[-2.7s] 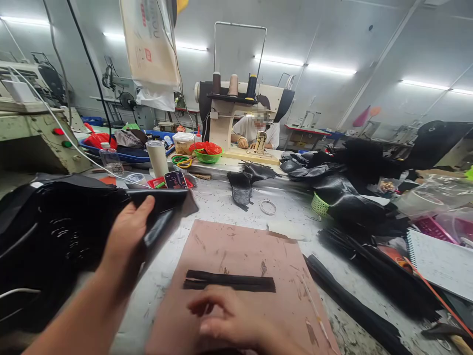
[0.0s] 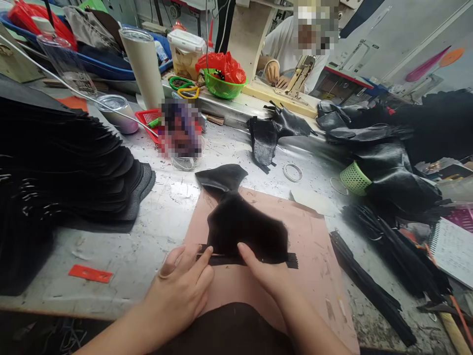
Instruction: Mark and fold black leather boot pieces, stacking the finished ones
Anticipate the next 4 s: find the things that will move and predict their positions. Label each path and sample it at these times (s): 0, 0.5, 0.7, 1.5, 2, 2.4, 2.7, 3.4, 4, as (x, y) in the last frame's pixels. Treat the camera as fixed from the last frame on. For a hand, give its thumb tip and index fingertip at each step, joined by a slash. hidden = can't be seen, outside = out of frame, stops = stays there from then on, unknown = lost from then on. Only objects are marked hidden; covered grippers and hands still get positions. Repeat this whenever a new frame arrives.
black leather boot piece: (238, 217) (240, 220) (240, 218) (238, 215) (242, 215) (241, 213) (241, 212) (242, 216) (230, 241)
black zipper: (240, 259) (246, 258) (246, 258) (245, 257) (246, 255) (246, 254) (246, 253) (247, 257) (214, 276)
left hand: (205, 278)/(206, 278) (222, 275)/(222, 252) (223, 270)/(223, 251) (234, 282)/(232, 251) (240, 286)/(235, 253) (241, 282)/(237, 255) (243, 285)/(237, 254) (243, 281)/(242, 268) (221, 262)/(218, 251)

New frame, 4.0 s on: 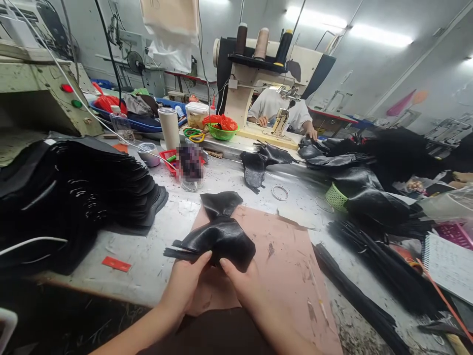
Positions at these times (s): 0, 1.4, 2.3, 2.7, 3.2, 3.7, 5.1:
right hand: (222, 256)/(223, 246) (221, 261)/(222, 263) (224, 261)/(223, 258) (230, 259)/(226, 258) (230, 260)/(227, 253) (234, 262)/(231, 258) (234, 262)/(236, 265)

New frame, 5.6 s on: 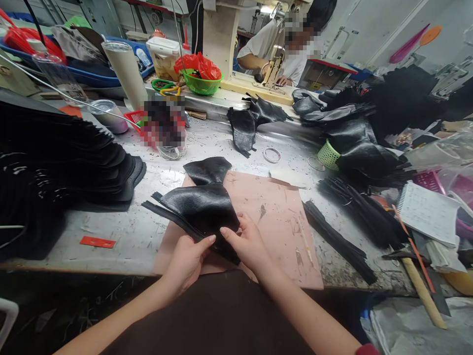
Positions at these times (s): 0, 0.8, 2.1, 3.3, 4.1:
left hand: (220, 234)/(218, 225) (219, 233)/(218, 226) (219, 234)/(217, 224) (214, 232)/(213, 229) (207, 230)/(208, 233)
right hand: (223, 228)/(223, 228) (226, 239)/(219, 229) (232, 239)/(232, 241) (223, 242)/(218, 231) (212, 238)/(210, 232)

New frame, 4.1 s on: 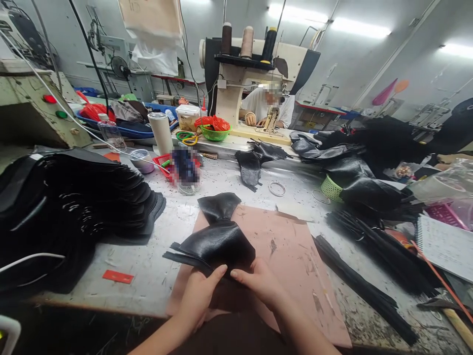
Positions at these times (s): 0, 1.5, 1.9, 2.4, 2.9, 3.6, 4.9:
black leather boot piece: (219, 239) (232, 231) stops
black zipper: (208, 269) (237, 271) (236, 273) stops
thin white marking pen: (325, 294) (312, 273) (275, 277) (273, 280) (273, 281) (273, 279) (275, 283)
left hand: (226, 264)/(226, 267) (248, 290)/(244, 289) (245, 280)/(242, 289) (245, 284)/(243, 290) stops
right hand: (231, 272)/(227, 266) (298, 267)/(296, 268) (261, 267)/(257, 278) stops

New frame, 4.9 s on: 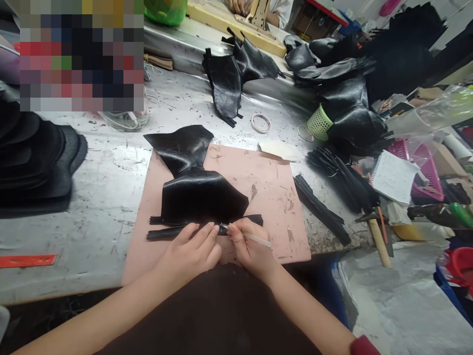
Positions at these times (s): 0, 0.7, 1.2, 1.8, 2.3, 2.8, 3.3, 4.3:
black leather boot piece: (198, 184) (201, 190) (190, 196) (186, 261) (186, 261) (169, 206) (182, 263) (190, 271)
black zipper: (205, 229) (221, 243) (230, 249) (207, 320) stops
thin white marking pen: (251, 237) (271, 194) (283, 217) stops
narrow black tape strip: hidden hidden hidden hidden (43, 190) (64, 179) (104, 192) (125, 229)
left hand: (216, 245)/(214, 247) (194, 237)/(197, 238) (156, 214)/(151, 195) (130, 273)/(132, 257) outside (31, 220)/(12, 212) (93, 222)/(82, 212) (112, 250)/(124, 226)
right hand: (232, 226)/(230, 238) (275, 191)/(278, 197) (152, 252)/(154, 252) (398, 198)/(408, 201) (122, 156)/(82, 146) (121, 173)/(116, 175) (132, 253)/(99, 262) (145, 239)/(144, 239)

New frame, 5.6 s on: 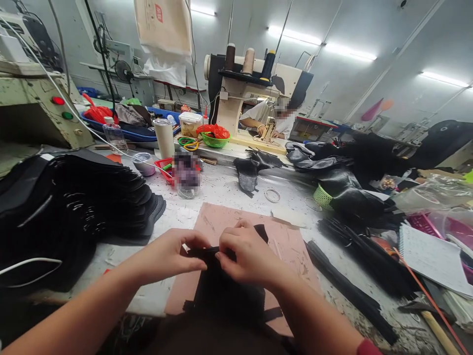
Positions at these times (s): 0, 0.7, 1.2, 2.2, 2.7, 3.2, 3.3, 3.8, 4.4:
black leather boot piece: (229, 290) (230, 293) (230, 293) (232, 289) (234, 286) (236, 280) stops
narrow black tape strip: (207, 251) (210, 252) (213, 253) (223, 250) (228, 246) (233, 235) (235, 233) (241, 227) (242, 226)
left hand: (205, 263)/(212, 252) (201, 258)/(206, 262) (206, 265)/(212, 262) (215, 255)/(214, 258) (221, 250)/(219, 255) (225, 247)/(225, 252) (225, 247)/(228, 252) (230, 246)/(225, 252) (234, 240)/(226, 244)
right hand: (220, 254)/(225, 259) (216, 257)/(219, 263) (217, 254)/(218, 257) (227, 249)/(234, 257) (237, 246)/(237, 253) (238, 242)/(236, 247) (236, 243)/(234, 247) (246, 238)/(252, 247) (246, 241)/(250, 244)

